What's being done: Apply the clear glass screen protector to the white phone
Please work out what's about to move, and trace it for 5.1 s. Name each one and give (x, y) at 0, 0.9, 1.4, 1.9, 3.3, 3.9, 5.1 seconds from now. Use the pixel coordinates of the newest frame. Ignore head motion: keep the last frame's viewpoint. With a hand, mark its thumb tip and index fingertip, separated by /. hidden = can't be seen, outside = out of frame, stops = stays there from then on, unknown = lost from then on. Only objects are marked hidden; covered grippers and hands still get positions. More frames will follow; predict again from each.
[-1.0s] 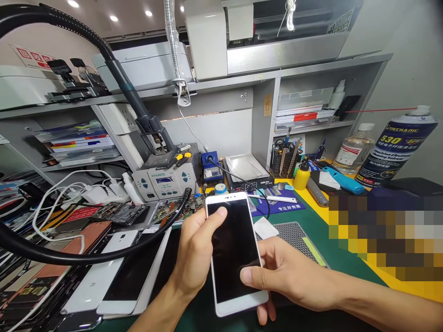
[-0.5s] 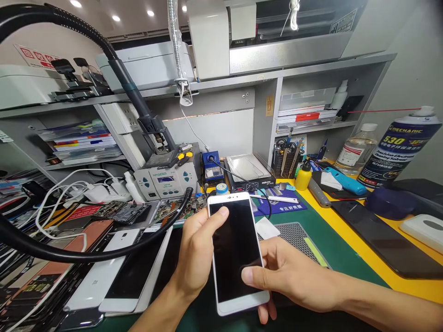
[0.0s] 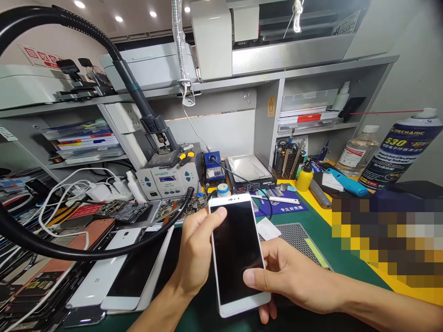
left hand: (226, 207)/(228, 226) (234, 209)/(235, 216) (238, 211)/(232, 220) (240, 211)/(234, 217) (238, 213)/(237, 222) (238, 212)/(236, 223) (238, 213)/(237, 227)
right hand: (247, 287)/(252, 301) (245, 290)/(255, 302) (244, 296)/(250, 305) stops

